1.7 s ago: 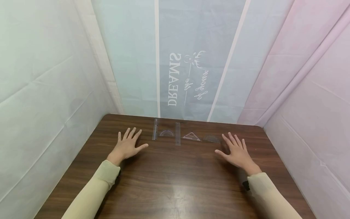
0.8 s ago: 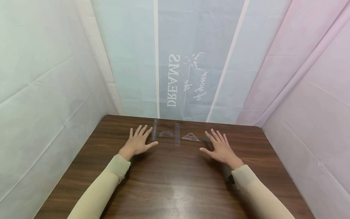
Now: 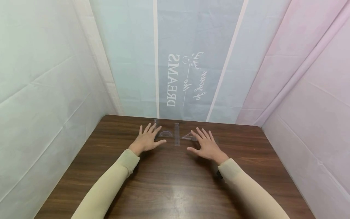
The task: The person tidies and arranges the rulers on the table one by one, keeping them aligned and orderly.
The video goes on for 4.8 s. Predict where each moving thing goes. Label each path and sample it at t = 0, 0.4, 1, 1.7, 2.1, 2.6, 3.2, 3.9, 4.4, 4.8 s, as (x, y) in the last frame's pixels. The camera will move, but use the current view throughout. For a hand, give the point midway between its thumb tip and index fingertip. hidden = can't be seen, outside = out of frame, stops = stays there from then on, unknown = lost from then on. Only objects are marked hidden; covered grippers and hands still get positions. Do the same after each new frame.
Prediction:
right hand: (192, 141) (187, 141) (180, 141) stops

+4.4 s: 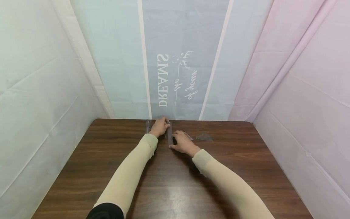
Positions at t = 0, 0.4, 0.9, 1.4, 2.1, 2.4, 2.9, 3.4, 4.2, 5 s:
clear plastic ruler: (170, 135) (169, 135) (168, 138) (166, 144) (160, 157) (156, 162) (149, 167) (141, 169) (137, 172) (135, 171)
left hand: (171, 124) (169, 122) (169, 124) (166, 133) (160, 146) (155, 151) (149, 156) (143, 158) (139, 161) (138, 161)
right hand: (173, 142) (172, 142) (171, 146) (170, 153) (164, 166) (160, 172) (152, 179) (145, 182) (141, 184) (138, 185)

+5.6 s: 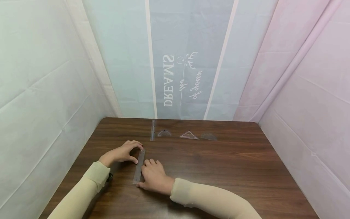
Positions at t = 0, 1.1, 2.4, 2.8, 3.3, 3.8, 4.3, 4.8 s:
left hand: (142, 158) (142, 158) (144, 147) (146, 139) (148, 129) (151, 124) (153, 122) (154, 121)
right hand: (141, 180) (142, 181) (144, 174) (147, 163) (151, 150) (154, 141) (155, 137) (155, 136)

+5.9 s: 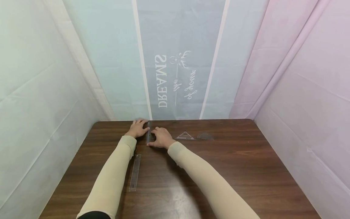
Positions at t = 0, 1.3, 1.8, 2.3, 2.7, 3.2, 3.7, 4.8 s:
blue-tinted transparent ruler: (148, 133) (149, 133) (148, 133) (147, 132) (146, 132) (147, 135) (151, 140) (155, 148)
left hand: (150, 124) (150, 124) (148, 123) (146, 122) (143, 121) (146, 124) (149, 128) (154, 137)
right hand: (151, 139) (151, 139) (150, 139) (150, 139) (149, 139) (152, 144) (155, 149) (159, 158)

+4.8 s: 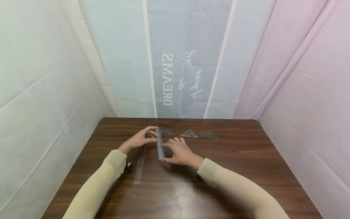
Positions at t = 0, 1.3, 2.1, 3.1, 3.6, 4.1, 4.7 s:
blue-tinted transparent ruler: (160, 144) (156, 159) (152, 164) (149, 166) stops
left hand: (159, 134) (157, 150) (154, 155) (152, 157) stops
right hand: (164, 154) (160, 171) (156, 176) (153, 179) stops

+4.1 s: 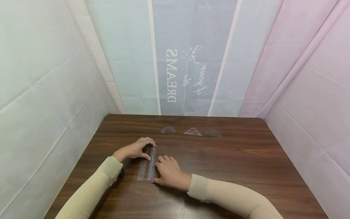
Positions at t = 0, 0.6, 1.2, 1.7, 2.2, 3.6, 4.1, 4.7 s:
left hand: (155, 155) (155, 155) (155, 154) (154, 154) (154, 154) (163, 133) (166, 130) (168, 130)
right hand: (156, 177) (156, 177) (155, 177) (155, 176) (156, 177) (167, 143) (172, 133) (172, 131)

